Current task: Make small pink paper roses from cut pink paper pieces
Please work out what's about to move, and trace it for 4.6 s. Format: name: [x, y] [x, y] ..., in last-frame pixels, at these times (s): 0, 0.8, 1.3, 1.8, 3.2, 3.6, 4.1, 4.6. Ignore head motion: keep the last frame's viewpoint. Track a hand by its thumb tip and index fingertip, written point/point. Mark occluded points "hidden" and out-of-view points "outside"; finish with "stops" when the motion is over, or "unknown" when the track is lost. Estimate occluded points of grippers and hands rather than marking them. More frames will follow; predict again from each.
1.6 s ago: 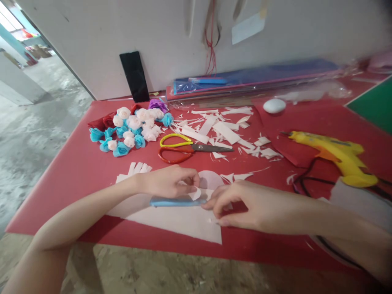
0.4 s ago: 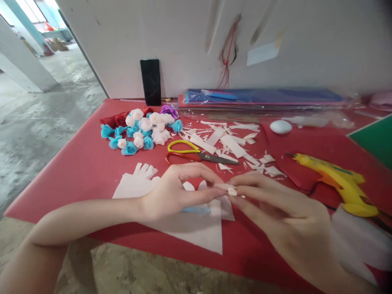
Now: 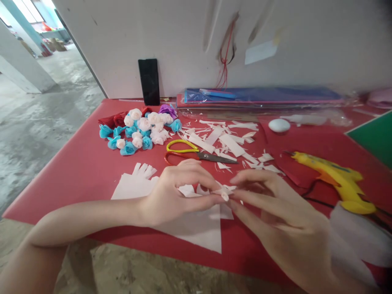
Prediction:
small pink paper rosebud: [225, 196] [227, 214] [232, 212] [231, 206] [223, 196] [223, 196] [226, 196] [230, 211]
pink paper petal: [226, 189] [226, 209] [226, 189] [230, 196] [227, 186] [226, 186] [228, 188] [229, 198]
left hand: [226, 199]/[222, 200] [227, 217]/[224, 219] [223, 195]/[227, 194] [225, 202]/[229, 201] [218, 194]/[226, 201] [216, 194]/[225, 201] [222, 197]/[231, 199] [225, 208]/[237, 210]
right hand: [231, 195]/[224, 202] [225, 217]/[222, 220] [233, 197]/[226, 201] [228, 199]/[229, 208] [225, 200]/[226, 190] [224, 200]/[224, 192] [223, 199]/[227, 197] [224, 209]/[231, 216]

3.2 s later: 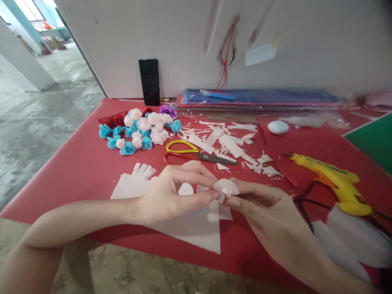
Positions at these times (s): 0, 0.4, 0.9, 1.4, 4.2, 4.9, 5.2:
small pink paper rosebud: [222, 197] [222, 197] [225, 197] [229, 212] [225, 217] stops
pink paper petal: [227, 187] [226, 187] [228, 189] [229, 199] [230, 218] [228, 217] [227, 221]
left hand: [218, 195]/[226, 202] [215, 195]/[225, 202] [222, 197]/[230, 199] [225, 209]/[236, 211] unknown
right hand: [225, 200]/[226, 191] [224, 201]/[224, 193] [223, 200]/[227, 197] [224, 209]/[230, 217] [225, 222]/[227, 245] [220, 222]/[230, 248] [219, 224]/[228, 254]

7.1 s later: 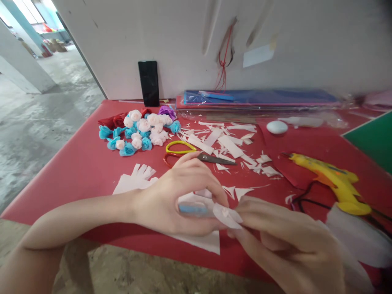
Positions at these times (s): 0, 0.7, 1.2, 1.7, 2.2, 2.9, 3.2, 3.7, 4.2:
small pink paper rosebud: [225, 215] [223, 220] [224, 220] [219, 220] [214, 215] [210, 212] [212, 215] stops
pink paper petal: [228, 217] [225, 222] [227, 222] [222, 222] [217, 218] [213, 214] [215, 217] [212, 218] [211, 219]
left hand: [227, 229]/[225, 209] [222, 224]/[222, 219] [219, 224]/[222, 218] [217, 224]/[221, 223] [221, 226]/[218, 223] [223, 220]/[214, 216] [222, 219]/[216, 218] [223, 223]/[216, 220] [220, 226]/[215, 222]
right hand: [231, 219]/[229, 234] [233, 220]/[230, 238] [233, 223]/[233, 237] [225, 224]/[222, 240] [213, 221]/[225, 247] [212, 213]/[222, 241] [221, 216]/[221, 230] [214, 219]/[215, 224] [214, 219]/[216, 224]

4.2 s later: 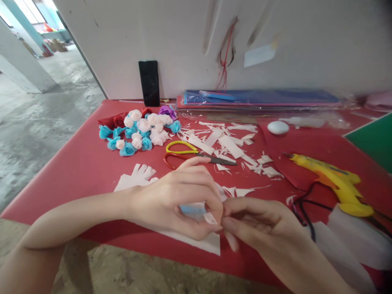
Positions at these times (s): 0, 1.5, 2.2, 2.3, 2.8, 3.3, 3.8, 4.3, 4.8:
small pink paper rosebud: [210, 218] [214, 214] [228, 212] [228, 212] [226, 202] [225, 203] [224, 201] [223, 204] [221, 208]
left hand: [220, 227]/[215, 223] [213, 209]/[215, 208] [220, 205]/[221, 211] [219, 207]/[222, 212] [221, 201]/[215, 198] [215, 198]/[212, 198] [212, 195]/[211, 197] [210, 202]/[213, 206] [219, 194]/[223, 204]
right hand: [215, 220]/[217, 225] [209, 213]/[213, 222] [221, 211]/[228, 224] [221, 212]/[228, 224] [224, 206]/[229, 211] [223, 209]/[230, 208] [222, 207]/[231, 206] [221, 210]/[232, 207] [220, 211]/[227, 211]

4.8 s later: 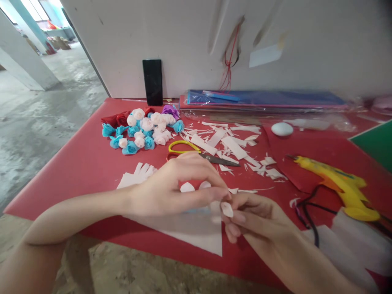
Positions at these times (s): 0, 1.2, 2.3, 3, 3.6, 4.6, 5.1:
small pink paper rosebud: [227, 209] [222, 220] [226, 239] [229, 216] [227, 200] [226, 214] [239, 198]
left hand: [224, 194]/[228, 205] [220, 212]/[218, 217] [224, 223]/[221, 227] [228, 214]/[231, 215] [229, 205]/[224, 204] [222, 218]/[224, 220] [207, 203]/[208, 204]
right hand: [225, 211]/[232, 212] [219, 221]/[221, 220] [224, 237]/[225, 236] [223, 215]/[228, 215] [224, 203]/[228, 201] [219, 213]/[226, 225] [234, 201]/[240, 208]

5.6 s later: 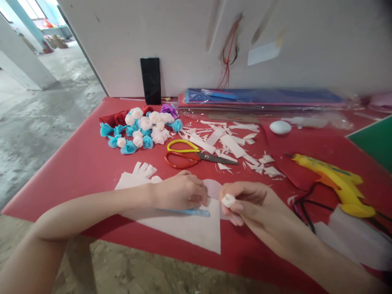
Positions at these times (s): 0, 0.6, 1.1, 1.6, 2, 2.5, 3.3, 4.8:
small pink paper rosebud: [228, 200] [223, 203] [232, 193] [223, 194] [224, 195] [225, 195] [224, 196] [215, 199]
pink paper petal: [206, 200] [207, 202] [218, 185] [226, 188] [227, 189] [227, 189] [226, 191] [220, 202]
left hand: [201, 204]/[204, 209] [206, 206]/[204, 207] [213, 181]/[216, 179] [219, 193]/[229, 194] [220, 198]/[234, 193] [222, 198]/[235, 196] [222, 200]/[229, 195] [217, 207]/[217, 203]
right hand: [227, 202]/[230, 207] [233, 198]/[230, 206] [234, 193]/[236, 196] [224, 194]/[224, 197] [226, 194]/[228, 197] [225, 195]/[228, 191] [221, 197]/[223, 207] [219, 206]/[220, 212]

